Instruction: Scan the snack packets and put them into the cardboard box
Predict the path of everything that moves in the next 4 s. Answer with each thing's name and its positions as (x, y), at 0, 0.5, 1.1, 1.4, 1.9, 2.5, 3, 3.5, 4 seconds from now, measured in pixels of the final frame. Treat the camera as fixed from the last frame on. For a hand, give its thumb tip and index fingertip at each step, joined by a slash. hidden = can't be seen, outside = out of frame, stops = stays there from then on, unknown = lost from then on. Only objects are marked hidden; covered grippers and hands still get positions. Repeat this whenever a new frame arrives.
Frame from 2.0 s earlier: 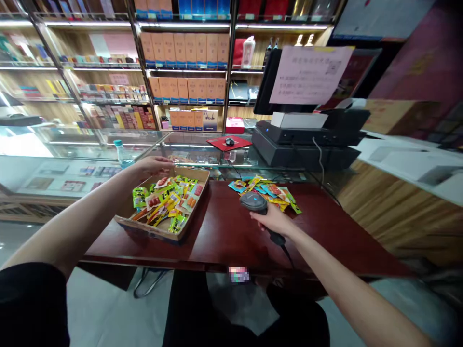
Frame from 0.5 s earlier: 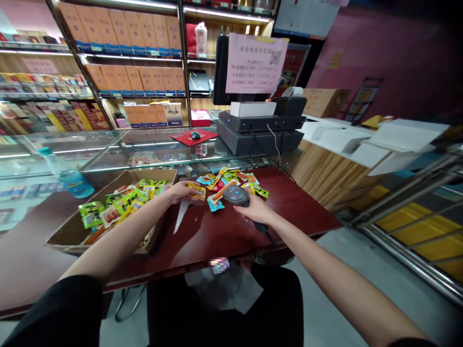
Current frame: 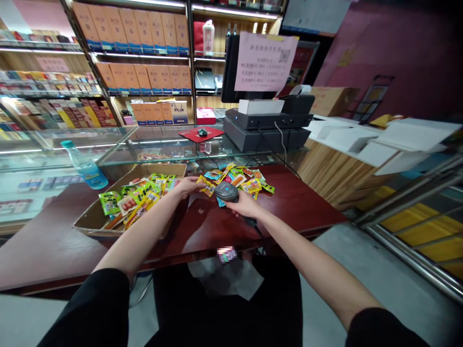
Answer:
gray handheld barcode scanner: (227, 193) (227, 193) (228, 194) (229, 197) (222, 192) (248, 190) (260, 194) (260, 191) (254, 190)
small yellow snack packet: (206, 186) (206, 187) (207, 187) (206, 186) (170, 161) hidden hidden hidden hidden
long yellow-backed sausage packet: (233, 184) (233, 184) (233, 184) (233, 184) (233, 184) (233, 184) (230, 183) (227, 181) (215, 168)
left hand: (210, 185)/(207, 182) (210, 185)/(204, 183) (210, 184)/(203, 182) (209, 184)/(203, 182) (173, 162)/(168, 160) (222, 175)/(216, 173) unknown
right hand: (226, 204)/(227, 201) (226, 206)/(228, 203) (226, 207)/(228, 205) (226, 209)/(229, 209) (221, 206)/(224, 205) (246, 202)/(248, 201) (257, 205)/(257, 202) (256, 203)/(256, 200) (251, 203)/(250, 200)

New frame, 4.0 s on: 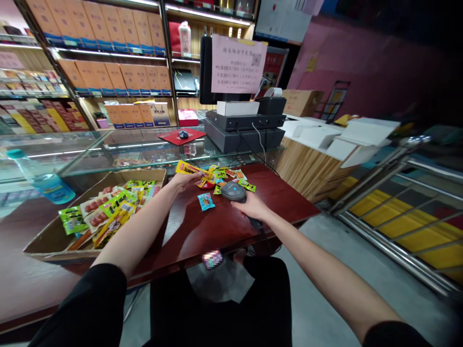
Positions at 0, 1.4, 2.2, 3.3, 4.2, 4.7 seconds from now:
gray handheld barcode scanner: (234, 192) (209, 188) (247, 194) (234, 195) (221, 187) (204, 186)
long yellow-backed sausage packet: (194, 172) (112, 211) stops
blue mini-sausage packet: (206, 201) (206, 201) (206, 200) (208, 188) (163, 175) (106, 233)
left hand: (204, 174)/(201, 173) (123, 178)/(118, 176) (211, 206)/(198, 207) (209, 189)/(203, 184) (166, 174)/(161, 171) (115, 172)/(114, 174)
right hand: (231, 205)/(231, 202) (205, 200)/(209, 199) (242, 205)/(243, 204) (232, 207)/(232, 207) (219, 200)/(222, 199) (203, 199)/(206, 200)

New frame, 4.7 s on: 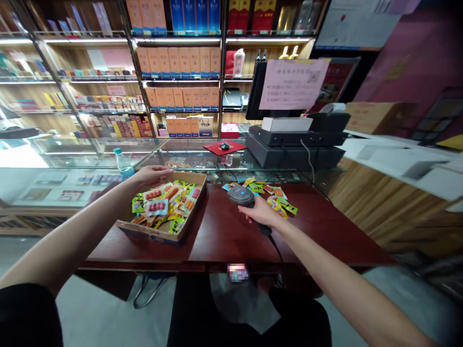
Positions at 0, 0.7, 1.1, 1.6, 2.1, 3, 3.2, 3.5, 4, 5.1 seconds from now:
gray handheld barcode scanner: (242, 197) (304, 207) (314, 214) (287, 208) (252, 205) (246, 206) (247, 207) (245, 206) (233, 204) (286, 210)
small yellow snack packet: (277, 205) (282, 212) (283, 215) (248, 205) (227, 193) (225, 193) (225, 193) (220, 188) hidden hidden
left hand: (173, 172)/(172, 173) (275, 207)/(271, 205) (280, 221)/(280, 209) (249, 206)/(246, 197) (233, 193)/(228, 189) (232, 192)/(228, 188) (231, 191)/(228, 188) (227, 186)/(223, 183) (175, 167)/(171, 167) unknown
right hand: (239, 209)/(242, 210) (296, 217)/(298, 218) (308, 224)/(308, 224) (281, 221)/(281, 220) (250, 216)/(251, 215) (245, 219)/(246, 217) (245, 220)/(247, 217) (243, 219)/(247, 217) (231, 216)/(234, 215) (281, 221)/(284, 222)

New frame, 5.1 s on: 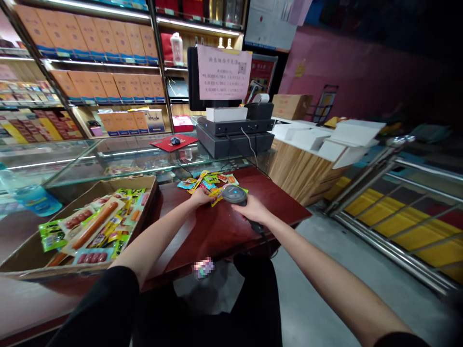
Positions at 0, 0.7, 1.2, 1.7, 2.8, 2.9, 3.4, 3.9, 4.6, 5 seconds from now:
gray handheld barcode scanner: (234, 196) (183, 198) (184, 196) (178, 190) (197, 168) (193, 170) (193, 178) (197, 171) (209, 161) (211, 160)
long narrow yellow snack packet: (199, 180) (199, 180) (199, 180) (199, 180) (179, 181) (170, 183) (169, 190) (164, 180) hidden hidden
right hand: (232, 207)/(234, 208) (183, 212)/(185, 209) (183, 210)/(187, 209) (175, 201)/(181, 199) (194, 176)/(199, 181) (189, 177)/(191, 180) (190, 187)/(193, 190) (195, 181)/(202, 183) (206, 171)/(211, 176) (208, 169)/(212, 172)

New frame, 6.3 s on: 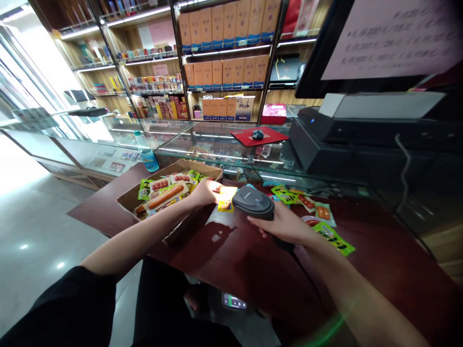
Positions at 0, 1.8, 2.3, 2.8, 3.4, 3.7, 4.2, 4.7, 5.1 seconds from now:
gray handheld barcode scanner: (253, 202) (281, 190) (259, 200) (258, 202) (272, 192) (341, 205) (331, 208) (275, 206) (258, 199)
small yellow snack packet: (226, 198) (158, 203) stops
small blue snack packet: hidden (241, 194) (226, 195) (222, 195) (188, 181) (201, 191) stops
bright green snack packet: (286, 195) (286, 195) (286, 195) (286, 195) (286, 195) (286, 195) (297, 198) (258, 202) (230, 205)
red snack packet: (265, 207) (265, 207) (265, 207) (265, 207) (265, 207) (265, 207) (265, 207) (229, 214) (202, 220)
small green snack packet: (272, 220) (272, 220) (272, 220) (272, 220) (272, 220) (272, 220) (272, 220) (272, 220) (209, 234)
light blue packet with orange snack: (289, 220) (289, 220) (289, 220) (289, 220) (289, 220) (289, 220) (289, 220) (289, 220) (223, 231)
curved sausage in clear packet: (311, 222) (311, 222) (311, 222) (311, 222) (311, 222) (311, 222) (311, 222) (311, 222) (241, 231)
pale packet of orange snack balls: (323, 213) (323, 213) (323, 213) (323, 213) (323, 213) hidden hidden hidden (252, 206)
left hand: (229, 199)/(230, 194) (244, 200)/(240, 193) (236, 201)/(225, 193) (227, 204)/(218, 194) (192, 175)/(183, 169) (244, 200)/(242, 189) (306, 204)/(303, 190) (266, 209)/(264, 194) (226, 209)/(229, 200)
right hand: (248, 219)/(248, 213) (275, 207)/(279, 209) (254, 216)/(254, 210) (251, 219)/(251, 213) (263, 210)/(262, 208) (322, 216)/(319, 211) (326, 220)/(320, 209) (272, 216)/(271, 213) (252, 214)/(252, 208)

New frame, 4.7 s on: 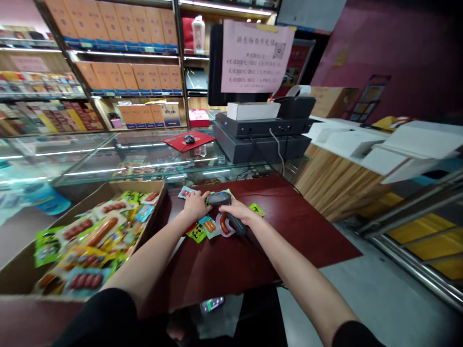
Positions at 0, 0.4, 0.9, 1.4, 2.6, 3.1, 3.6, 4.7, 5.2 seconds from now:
gray handheld barcode scanner: (219, 200) (204, 200) (271, 202) (204, 180) (201, 195) (197, 202) (199, 198) (214, 183) (216, 183)
bright green snack packet: (256, 210) (256, 210) (256, 215) (175, 220) (175, 220) (175, 220) (175, 220) hidden hidden
bright green snack packet: (206, 201) (181, 215) (175, 216) (175, 216) (171, 189) (172, 193) (161, 186) (88, 218) (88, 218)
pale green sausage snack packet: (187, 193) (187, 193) (187, 193) (175, 190) hidden hidden hidden hidden hidden
red snack packet: (183, 225) (153, 247) (159, 246) stops
small green snack packet: (197, 232) (168, 255) stops
light blue packet with orange snack: (210, 227) (181, 245) stops
curved sausage in clear packet: (225, 226) (198, 236) (200, 231) stops
left hand: (214, 204)/(209, 191) (178, 220)/(179, 210) (259, 224)/(251, 213) (179, 196)/(177, 192) (171, 198)/(167, 182) (170, 195)/(168, 192) (159, 188)/(155, 188) (207, 210)/(205, 200) (202, 207)/(205, 203)
right hand: (219, 209)/(218, 207) (202, 215)/(202, 210) (263, 214)/(262, 208) (202, 197)/(201, 195) (200, 209)/(195, 198) (199, 215)/(194, 209) (198, 212)/(193, 203) (212, 197)/(214, 199) (214, 198)/(216, 199)

